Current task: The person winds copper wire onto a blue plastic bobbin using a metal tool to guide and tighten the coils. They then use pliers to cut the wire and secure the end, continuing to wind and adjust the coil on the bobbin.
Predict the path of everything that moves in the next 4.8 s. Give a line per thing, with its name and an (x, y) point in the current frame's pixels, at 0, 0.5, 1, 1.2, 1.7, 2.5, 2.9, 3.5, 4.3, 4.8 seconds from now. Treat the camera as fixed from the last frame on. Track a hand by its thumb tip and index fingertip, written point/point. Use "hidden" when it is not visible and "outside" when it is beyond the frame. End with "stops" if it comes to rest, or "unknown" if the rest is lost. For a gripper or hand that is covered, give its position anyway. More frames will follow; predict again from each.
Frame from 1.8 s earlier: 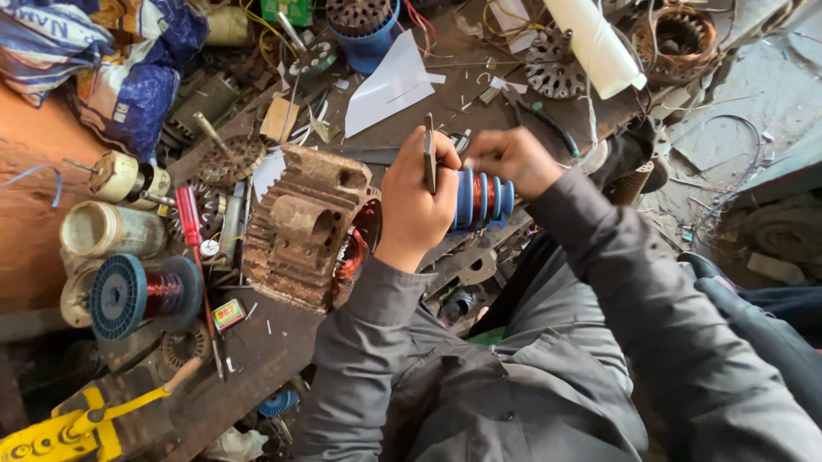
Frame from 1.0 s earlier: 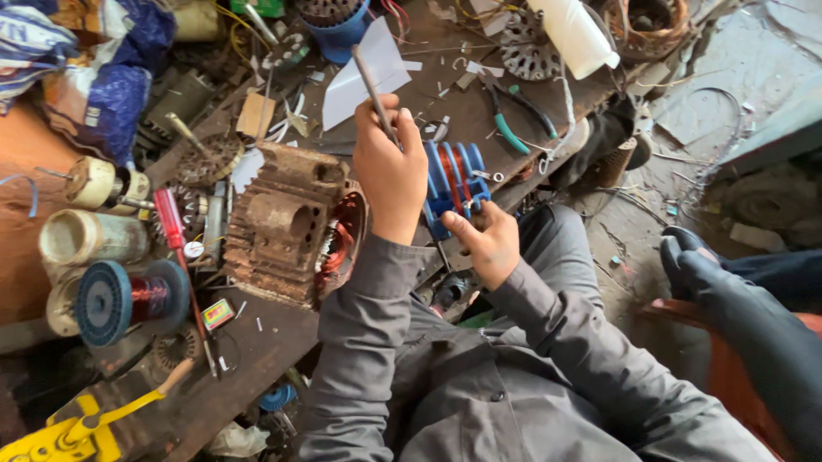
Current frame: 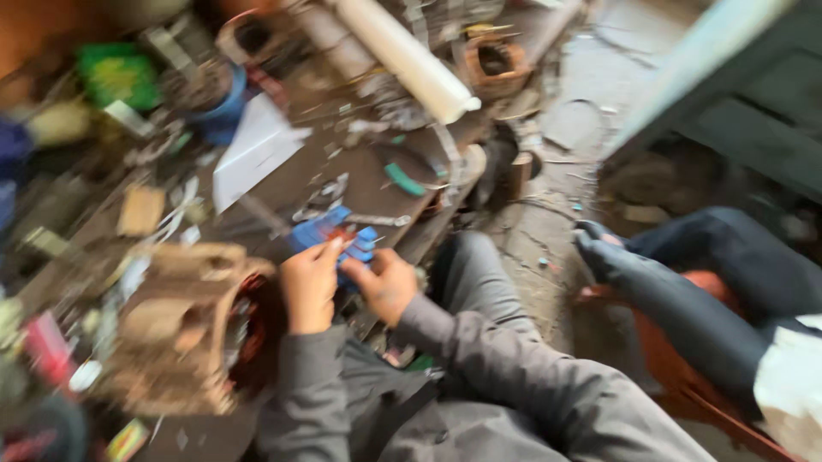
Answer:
blue stepped bobbin with copper coils on a metal bar: (333, 241) (324, 247) (322, 232) (322, 244) (353, 252) (359, 266) stops
white tying string: (450, 151) (450, 151) (450, 151) (450, 151) (473, 148) (446, 157) (429, 182) (425, 189) (417, 192) (419, 191)
left hand: (336, 240)/(339, 243) (318, 249)/(320, 240) (373, 203)/(377, 201) (386, 205)/(390, 204) (349, 250)/(356, 255) (361, 259)/(360, 265) (364, 260)/(365, 265) stops
right hand: (346, 266)/(364, 266) (359, 299)/(362, 270) (387, 300)/(378, 280) (405, 254)/(405, 242) (469, 184)/(469, 176) (439, 208)/(443, 201) (389, 258)/(393, 252) (390, 258)/(393, 252) (380, 271)/(382, 265) (374, 271)/(375, 263)

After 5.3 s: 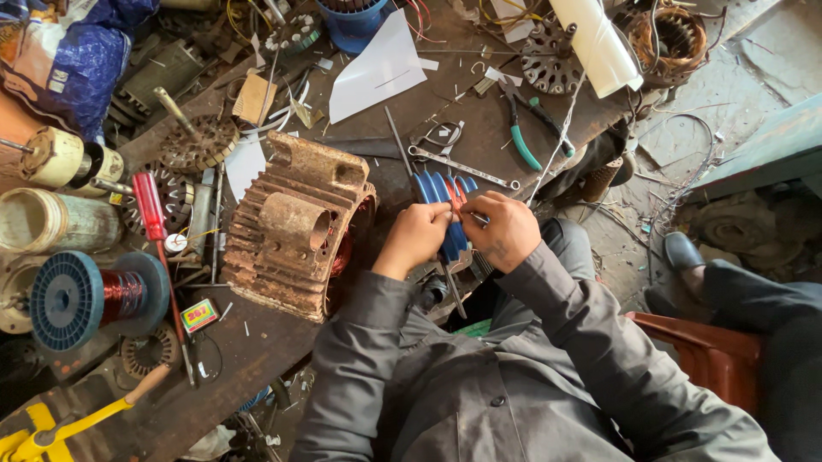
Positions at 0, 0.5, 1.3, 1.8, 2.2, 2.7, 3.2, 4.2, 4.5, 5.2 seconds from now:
blue stepped bobbin with copper coils on a metal bar: (446, 208) (448, 204) (452, 210) (449, 207) (449, 207) (446, 204) (443, 204) (433, 220) (432, 215) (438, 210)
white tying string: (554, 157) (556, 152) (554, 150) (554, 152) (556, 155) (555, 156) (551, 155) (540, 163) stops
left hand: (449, 213)/(456, 215) (449, 214)/(457, 216) (459, 208)/(454, 214) (460, 206)/(454, 211) (457, 206)/(456, 211) (454, 215)/(459, 222) (453, 216)/(453, 205) (457, 217)/(468, 203) (453, 213)/(457, 203) (448, 219)/(444, 210)
right hand: (465, 218)/(463, 210) (468, 223)/(465, 211) (477, 207)/(475, 195) (471, 216)/(471, 209) (468, 217)/(468, 210) (469, 220)/(469, 212) (464, 222)/(463, 210) (468, 229)/(461, 219) (465, 224)/(464, 214) (464, 220)/(460, 212)

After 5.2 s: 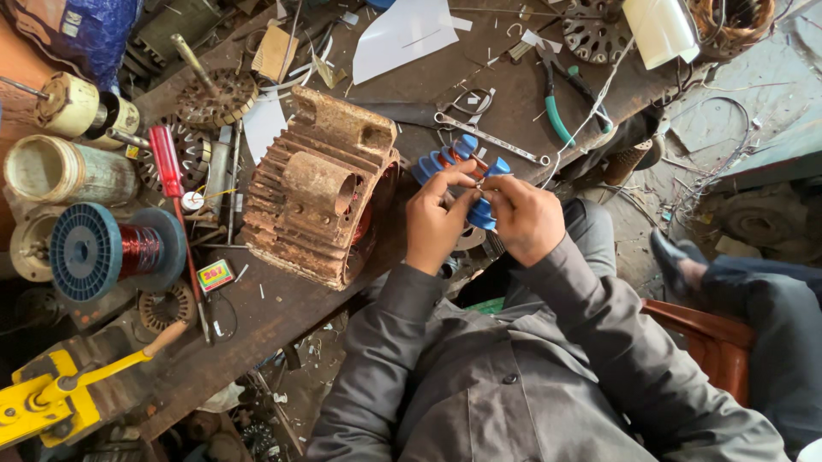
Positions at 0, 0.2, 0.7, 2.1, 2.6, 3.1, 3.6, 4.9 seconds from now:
white tying string: (574, 136) (571, 138) (566, 145) (567, 165) (555, 158) (583, 135) (579, 134) (561, 129)
left hand: (473, 191)/(469, 181) (474, 194)/(469, 183) (445, 175)/(439, 175) (459, 199)/(454, 192) (450, 192)/(446, 194) (453, 198)/(446, 186) (445, 201)/(453, 192) (467, 198)/(469, 179)
right hand: (490, 192)/(486, 184) (488, 194)/(483, 191) (477, 203)/(479, 193) (478, 247)/(475, 227) (471, 258)/(467, 248) (473, 184)/(483, 180) (477, 175)/(491, 179) (493, 213)/(474, 195)

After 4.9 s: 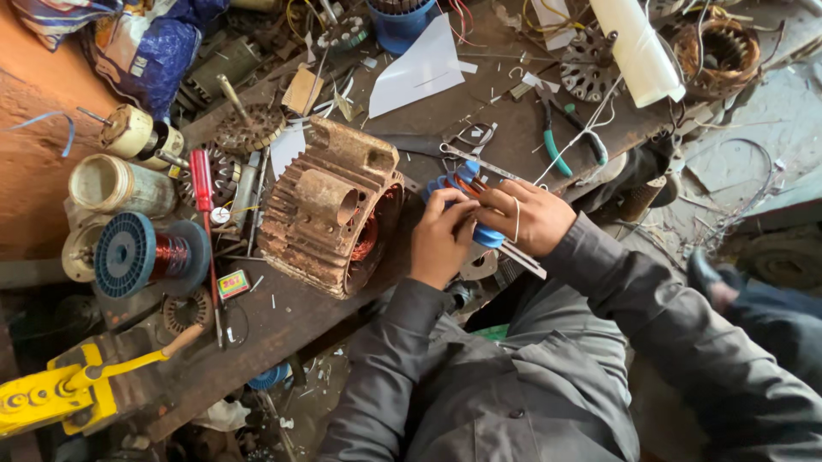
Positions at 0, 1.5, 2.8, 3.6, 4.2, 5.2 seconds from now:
white tying string: (559, 157) (569, 152) (563, 149) (562, 144) (560, 185) (577, 210)
left hand: (473, 217)/(475, 200) (480, 211)/(470, 202) (481, 205)/(475, 195) (456, 229)/(464, 216) (469, 215)/(468, 213) (497, 223)/(472, 201)
right hand: (497, 232)/(479, 214) (484, 201)/(485, 194) (492, 204)/(491, 193) (497, 192)/(489, 183) (507, 268)/(483, 245) (496, 350)/(495, 339)

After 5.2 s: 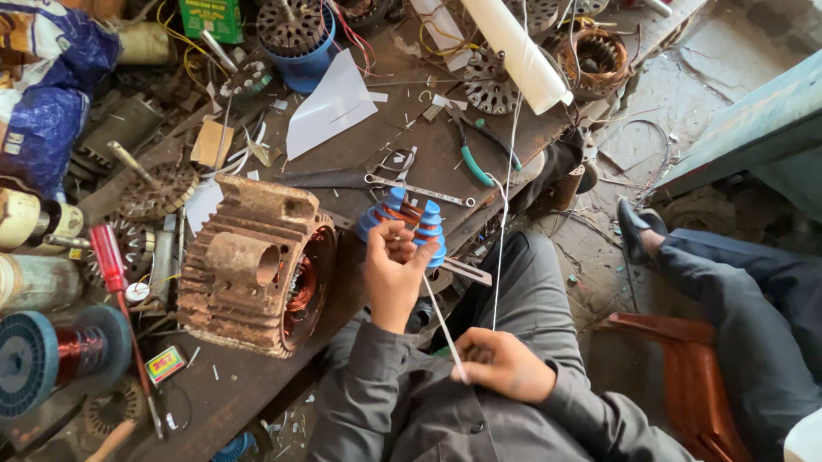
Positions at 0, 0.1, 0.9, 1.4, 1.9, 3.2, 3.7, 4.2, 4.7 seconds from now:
pliers with teal and black handles: (477, 144) (477, 144) (467, 138) (525, 232) (442, 298) (419, 276) (415, 282) (415, 277) (450, 311)
white tying string: (503, 218) (501, 222) (508, 115) (508, 165) (486, 187) (477, 205) stops
left hand: (434, 244)/(405, 227) (436, 249)/(405, 226) (424, 240)/(394, 237) (408, 238)/(403, 242) (399, 243)/(387, 237) (391, 245)/(385, 240) (385, 245)/(383, 243) (381, 244)/(382, 244) (416, 290)/(414, 285)
right hand: (456, 370)/(454, 359) (452, 381)/(449, 355) (466, 171)/(487, 149) (517, 240)/(514, 233) (445, 321)/(438, 303) (424, 282)/(407, 282) (417, 286)/(399, 282) (407, 288)/(406, 301) (455, 341)/(440, 334)

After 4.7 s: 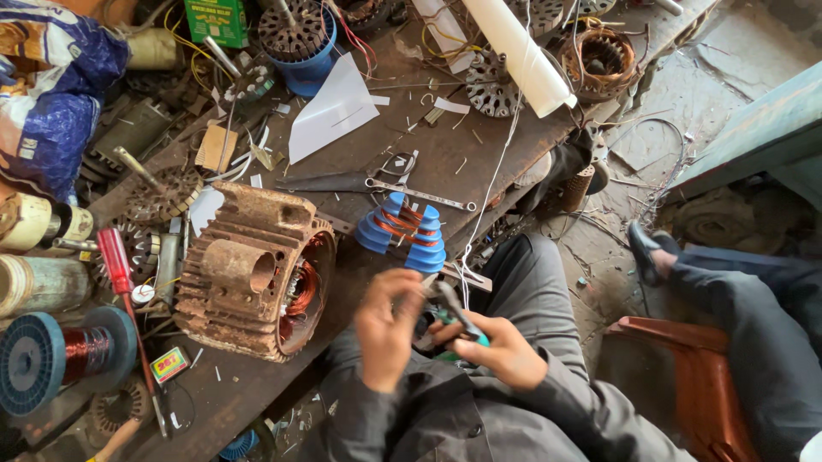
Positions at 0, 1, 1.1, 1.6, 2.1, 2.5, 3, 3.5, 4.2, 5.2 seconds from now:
blue stepped bobbin with copper coils on a metal bar: (402, 231) (402, 231) (402, 231) (402, 231) (402, 231) (408, 240) (470, 277) (423, 240) (419, 229) (408, 212)
pliers with teal and black handles: (453, 317) (647, 251) (660, 243) (488, 166) (480, 161) stops
white tying string: (485, 205) (571, 201) (563, 204) (535, 134) (534, 143) stops
left hand: (419, 294)/(418, 290) (393, 280)/(403, 275) (393, 278)/(402, 273) (388, 301)/(395, 296) (380, 307)/(389, 304) (359, 273)/(354, 261) (355, 222)/(383, 194) (353, 208)/(398, 165) (370, 183)/(418, 171) (380, 162)/(422, 157)
right hand: (459, 346)/(444, 338) (634, 252)/(629, 249) (647, 244)/(641, 246) (490, 183)/(497, 169) (469, 245)/(479, 224) (451, 292)/(462, 280) (473, 348)/(482, 332) (464, 248)/(463, 195) (437, 305)/(420, 282) (444, 332)/(428, 317)

